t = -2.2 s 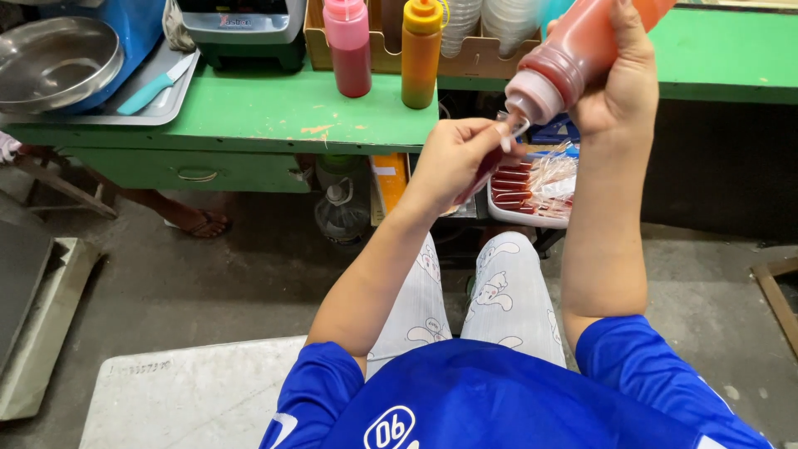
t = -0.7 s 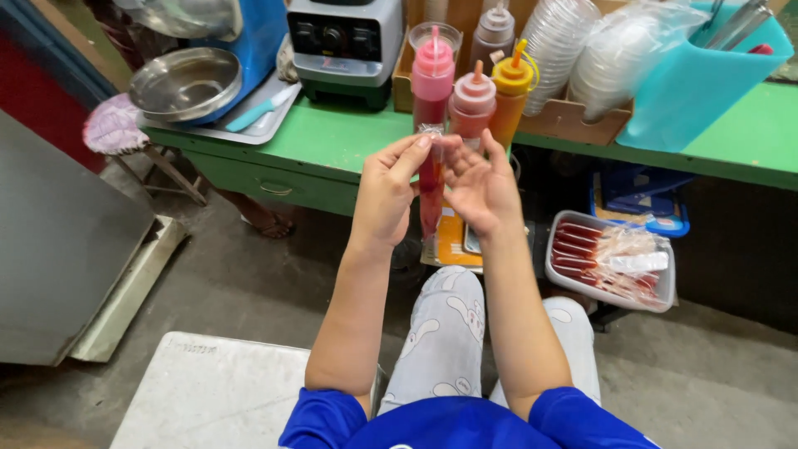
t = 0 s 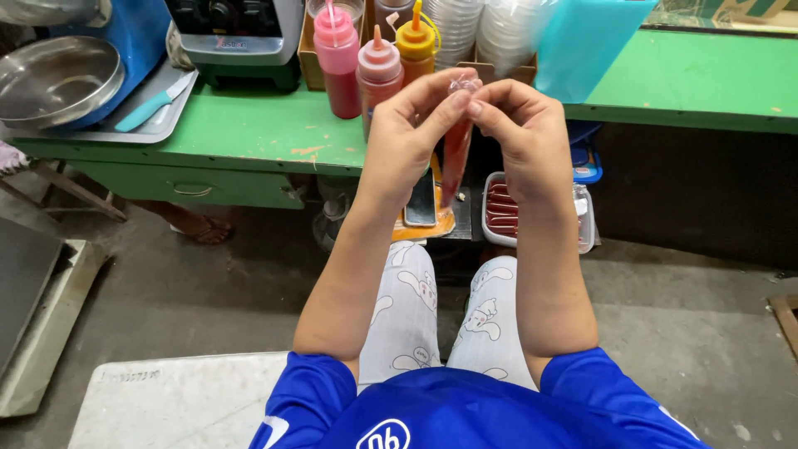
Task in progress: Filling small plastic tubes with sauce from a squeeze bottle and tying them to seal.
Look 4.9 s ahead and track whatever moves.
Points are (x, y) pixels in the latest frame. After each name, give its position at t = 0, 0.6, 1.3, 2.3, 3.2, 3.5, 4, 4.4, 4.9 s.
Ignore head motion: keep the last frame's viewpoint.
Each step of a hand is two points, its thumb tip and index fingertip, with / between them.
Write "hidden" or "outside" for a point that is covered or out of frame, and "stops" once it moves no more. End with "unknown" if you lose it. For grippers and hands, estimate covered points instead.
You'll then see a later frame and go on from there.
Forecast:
plastic tube of red sauce: (456, 147) (470, 158) (430, 183) (441, 222) (480, 236) (474, 255) (477, 271) (482, 244) (483, 264)
left hand: (465, 97)/(471, 73) (481, 117)/(484, 107) (451, 108)/(471, 103) (459, 93)/(454, 64) (458, 226)/(482, 243) (466, 250)/(478, 259) (473, 258)/(488, 272) (470, 252)/(466, 245) (470, 263)/(479, 266)
right hand: (468, 104)/(472, 107) (483, 122)/(488, 125) (441, 126)/(433, 156) (444, 188)/(457, 198) (509, 199)/(499, 220) (511, 224)/(503, 247) (522, 249)/(520, 271) (525, 225)/(517, 248) (511, 240)/(509, 265)

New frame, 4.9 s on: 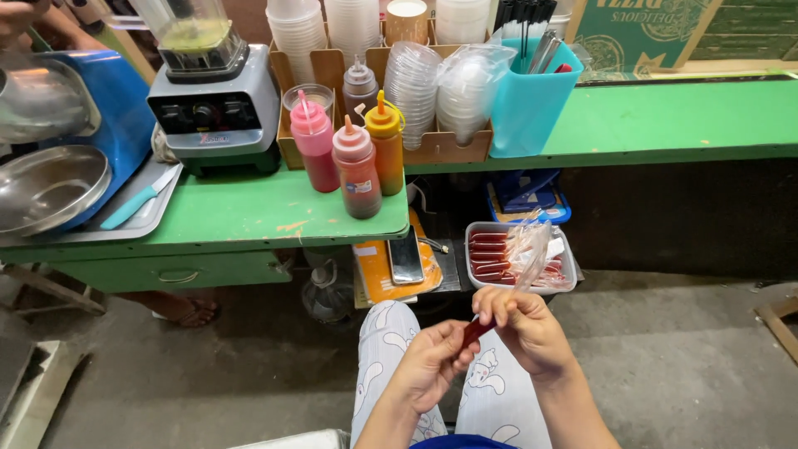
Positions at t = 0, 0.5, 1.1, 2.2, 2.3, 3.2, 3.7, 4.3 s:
plastic tube of red sauce: (478, 329) (477, 330) (472, 345) (453, 376) (448, 378) (430, 352) (440, 363) (469, 359)
left hand: (465, 329)/(474, 329) (455, 320)/(480, 332) (462, 333)/(481, 342) (409, 374)/(430, 376) (398, 374)/(418, 376) (412, 323)/(425, 305) (448, 337)/(460, 346) (476, 366)/(467, 357)
right hand: (500, 304)/(502, 329) (504, 311)/(506, 331) (506, 323)/(503, 346) (465, 380)/(469, 390) (462, 381)/(464, 393) (444, 352)/(459, 352) (449, 356)/(441, 344) (472, 360)/(472, 364)

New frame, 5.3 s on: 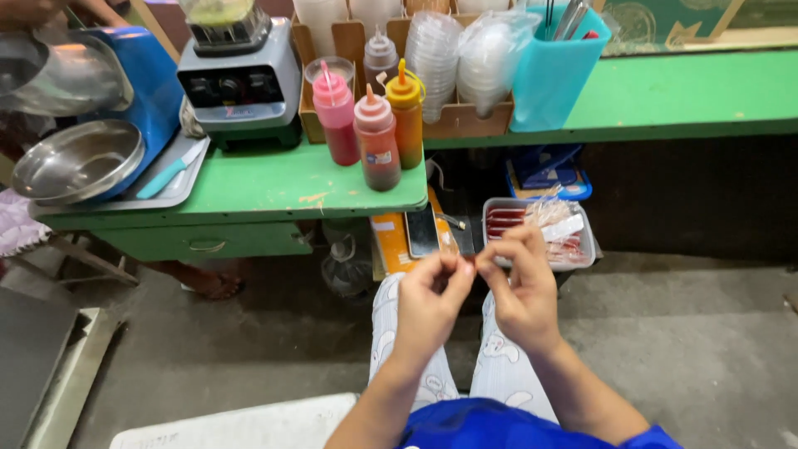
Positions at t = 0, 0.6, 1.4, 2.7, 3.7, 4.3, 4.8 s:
plastic tube of red sauce: (471, 262) (486, 262) (488, 267) (510, 267) (511, 268) (504, 255) (515, 284)
left hand: (469, 266)/(470, 272) (485, 258)/(480, 249) (488, 244)/(483, 247) (514, 258)/(512, 256) (507, 257)/(504, 255) (502, 253)/(494, 251) (515, 251)/(521, 241)
right hand: (482, 260)/(482, 262) (490, 253)/(490, 255) (494, 239)/(491, 239) (522, 251)/(521, 247) (517, 243)/(512, 245) (508, 251)/(503, 254) (531, 243)/(526, 249)

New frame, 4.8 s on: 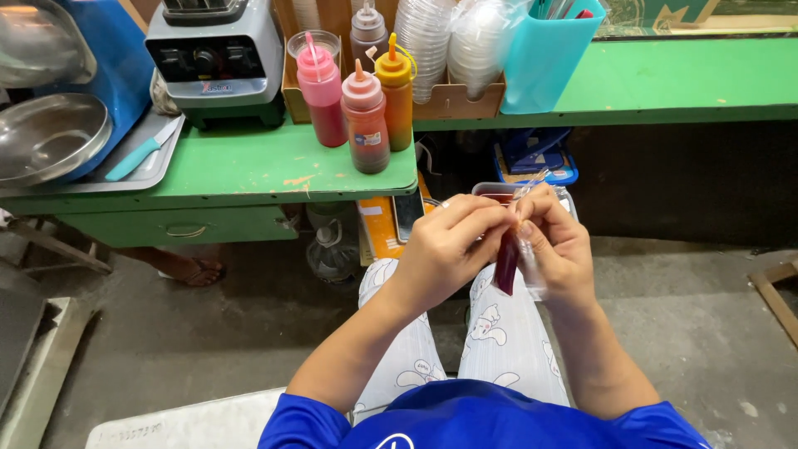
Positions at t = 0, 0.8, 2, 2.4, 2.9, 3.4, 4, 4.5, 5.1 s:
plastic tube of red sauce: (506, 259) (505, 268) (504, 293) (489, 288) (475, 287) (464, 287) (464, 262) (468, 301) (544, 204)
left hand: (507, 227)/(513, 216) (500, 230)/(509, 231) (483, 258)/(480, 260) (457, 228)/(449, 257) (451, 217)/(444, 243) (452, 212)/(450, 242) (445, 215)/(451, 248) (430, 220)/(441, 263) (410, 255)/(407, 263)
right hand: (522, 219)/(517, 225) (513, 231)/(509, 236) (506, 264)/(501, 273) (491, 261)/(486, 270) (470, 273)/(467, 274) (463, 266)/(464, 267) (472, 268)/(470, 273) (470, 300)/(464, 304) (567, 203)/(570, 204)

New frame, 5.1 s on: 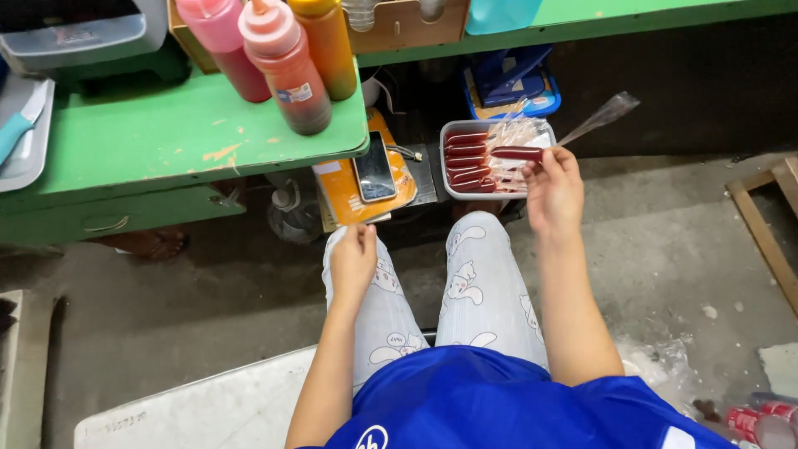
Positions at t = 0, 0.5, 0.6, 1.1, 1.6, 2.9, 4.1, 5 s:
plastic tube of red sauce: (521, 153) (473, 140) (473, 141) hidden hidden hidden hidden hidden
empty clear plastic tube: hidden hidden hidden hidden hidden (518, 155) (415, 225) (405, 233)
left hand: (372, 227)/(370, 234) (394, 227)/(391, 237) (394, 226)/(393, 236) (400, 222)/(398, 233) (432, 219)/(427, 229) (448, 215)/(429, 186) (422, 270)/(411, 217) (393, 238)/(407, 247)
right hand: (547, 151)/(551, 152) (483, 125)/(483, 124) (484, 130)/(484, 129) (552, 133)/(554, 136) (509, 173)/(506, 155) (526, 154)/(516, 146) (416, 219)/(422, 225) (413, 198)/(407, 226)

